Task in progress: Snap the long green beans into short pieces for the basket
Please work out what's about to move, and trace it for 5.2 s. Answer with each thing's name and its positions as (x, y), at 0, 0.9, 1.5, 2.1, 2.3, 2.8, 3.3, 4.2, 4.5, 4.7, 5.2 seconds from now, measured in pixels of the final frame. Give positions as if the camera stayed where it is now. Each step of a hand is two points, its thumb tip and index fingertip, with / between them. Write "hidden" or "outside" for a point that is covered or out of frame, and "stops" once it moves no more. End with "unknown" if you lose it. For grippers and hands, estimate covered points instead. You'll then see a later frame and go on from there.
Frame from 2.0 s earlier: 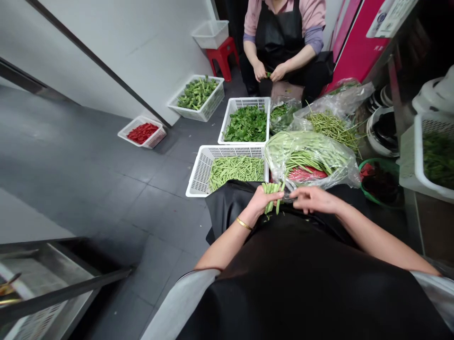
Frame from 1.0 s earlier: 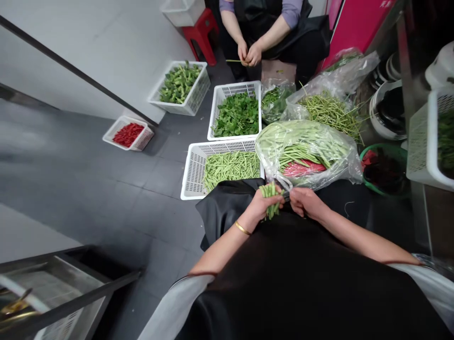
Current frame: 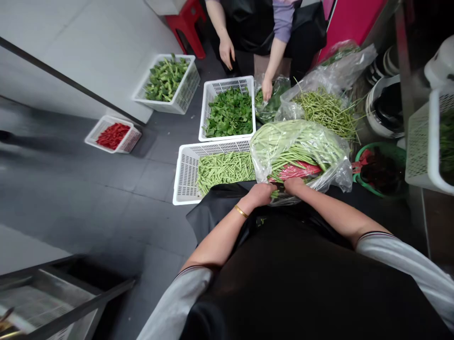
bunch of green bean pieces: (275, 194) (277, 191) (271, 187) (269, 201) (274, 204) (265, 221) (253, 206) (264, 211) (260, 221) (268, 227) (251, 207)
long green bean: hidden hidden hidden hidden hidden hidden (264, 196) (274, 210) (273, 219) (287, 211) (287, 234)
left hand: (269, 196)/(274, 193) (272, 195)/(277, 192) (267, 193)/(273, 186) (271, 207)/(277, 203) (283, 214)/(283, 208) (276, 216)/(276, 209) (270, 198)/(264, 192) (272, 207)/(273, 198) (273, 227)/(281, 220) (283, 223)/(282, 220) (265, 199)/(263, 199)

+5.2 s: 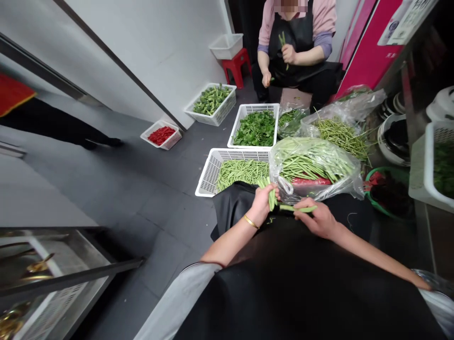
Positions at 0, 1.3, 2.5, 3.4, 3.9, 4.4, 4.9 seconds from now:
bunch of green bean pieces: (268, 192) (267, 192) (274, 202) (280, 198) (276, 191) hidden hidden
left hand: (281, 186)/(278, 187) (278, 188)/(278, 184) (289, 206)/(287, 198) (293, 199)/(288, 191) (282, 185)/(278, 182) unknown
right hand: (296, 203)/(296, 202) (298, 171)/(299, 169) (299, 221)/(300, 220) (286, 208)/(293, 212) (289, 189)/(288, 198) (288, 175)/(290, 173) (303, 185)/(300, 181)

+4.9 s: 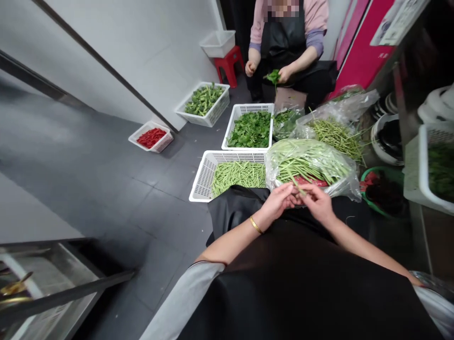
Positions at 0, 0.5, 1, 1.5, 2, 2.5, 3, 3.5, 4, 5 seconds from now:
long green bean: (298, 187) (275, 181) (294, 198) (286, 200) (287, 200) (287, 200) hidden hidden hidden hidden
bunch of green bean pieces: hidden hidden hidden hidden hidden hidden (286, 187) (284, 187) (285, 198) (280, 193)
long green bean: hidden hidden hidden hidden hidden hidden hidden (293, 186) (307, 183) hidden
left hand: (292, 188)/(297, 187) (286, 184)/(279, 185) (294, 204)/(298, 203) (278, 182)/(279, 188) (296, 202)/(291, 207) (294, 202)/(290, 209) (298, 182)/(291, 186) (301, 183)/(296, 187) (299, 191)/(299, 198) (288, 185)/(285, 191)
right hand: (302, 192)/(298, 187) (299, 205)/(300, 209) (301, 222)/(302, 219) (292, 202)/(291, 202) (297, 201)/(298, 204) (293, 201)/(295, 210) (311, 181)/(314, 182) (301, 199)/(306, 206) (298, 188)/(296, 188) (296, 188)/(296, 197)

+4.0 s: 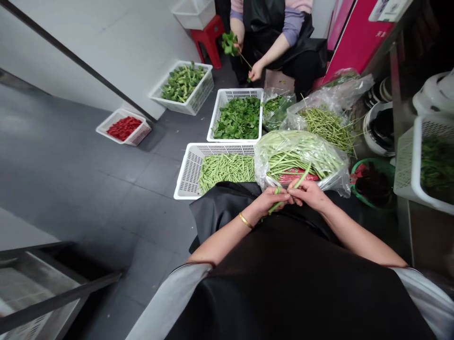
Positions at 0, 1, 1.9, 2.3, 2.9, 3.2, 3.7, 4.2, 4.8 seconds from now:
bunch of green bean pieces: (275, 200) (269, 195) (260, 193) (265, 198) (258, 192) (274, 199) (263, 193) (269, 200) (267, 210)
long green bean: hidden hidden hidden hidden hidden hidden hidden (279, 187) (283, 198)
left hand: (290, 193)/(289, 200) (278, 186)/(276, 191) (273, 183)/(271, 186) (279, 191)/(280, 192) (266, 180)/(265, 187) (286, 207)/(279, 208) (273, 185)/(273, 185) (281, 190)/(283, 190) (282, 209)/(283, 210)
right hand: (289, 189)/(286, 188) (287, 188)/(287, 198) (286, 200)/(288, 204) (275, 231)/(281, 235) (282, 192)/(279, 193) (283, 209)/(289, 213) (289, 172)/(291, 170) (293, 191)/(291, 191) (288, 185)/(286, 187)

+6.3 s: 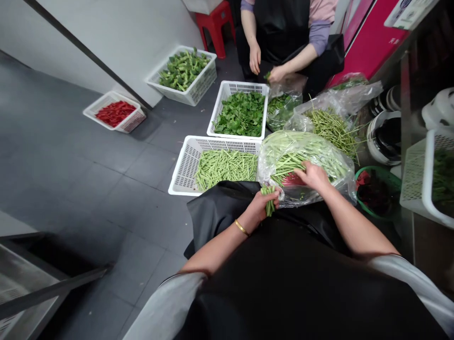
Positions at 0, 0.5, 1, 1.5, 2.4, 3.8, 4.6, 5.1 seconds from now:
bunch of green bean pieces: (268, 199) (273, 204) (276, 201) (270, 212) (267, 207) (273, 203) (269, 206) (269, 211)
long green bean: hidden hidden (288, 195) (284, 206) (281, 194) hidden hidden hidden
long green bean: hidden hidden hidden hidden hidden hidden (268, 188) (279, 190)
left hand: (280, 193)/(278, 192) (287, 198)/(283, 199) (289, 195)/(286, 196) (286, 207)/(287, 208) (282, 199)/(279, 201) (285, 202)/(284, 197) (284, 198)/(275, 197) (287, 209)/(281, 203)
right hand: (292, 174)/(298, 171) (299, 171)/(302, 170) (292, 211)/(292, 219) (293, 210)/(288, 207) (288, 220)/(288, 219) (295, 170)/(296, 166) (286, 212)/(288, 215) (290, 242)/(290, 241)

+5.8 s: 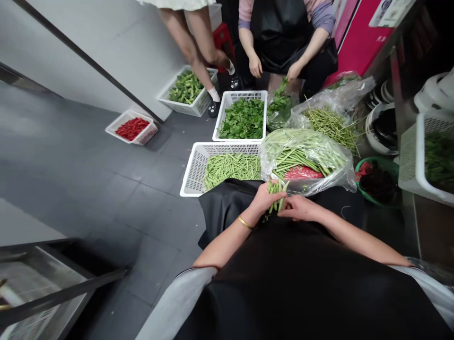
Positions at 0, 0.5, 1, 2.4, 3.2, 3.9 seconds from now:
long green bean: hidden hidden hidden (298, 174) (291, 189) (280, 196)
left hand: (288, 194)/(279, 190) (289, 191)/(285, 187) (279, 187)/(280, 183) (286, 195)/(284, 195) (288, 192)/(282, 189) (277, 187)/(274, 187)
right hand: (279, 208)/(287, 210) (291, 183)/(291, 192) (302, 167)/(306, 165) (302, 171)/(304, 171) (285, 216)/(291, 221) (283, 194)/(283, 194)

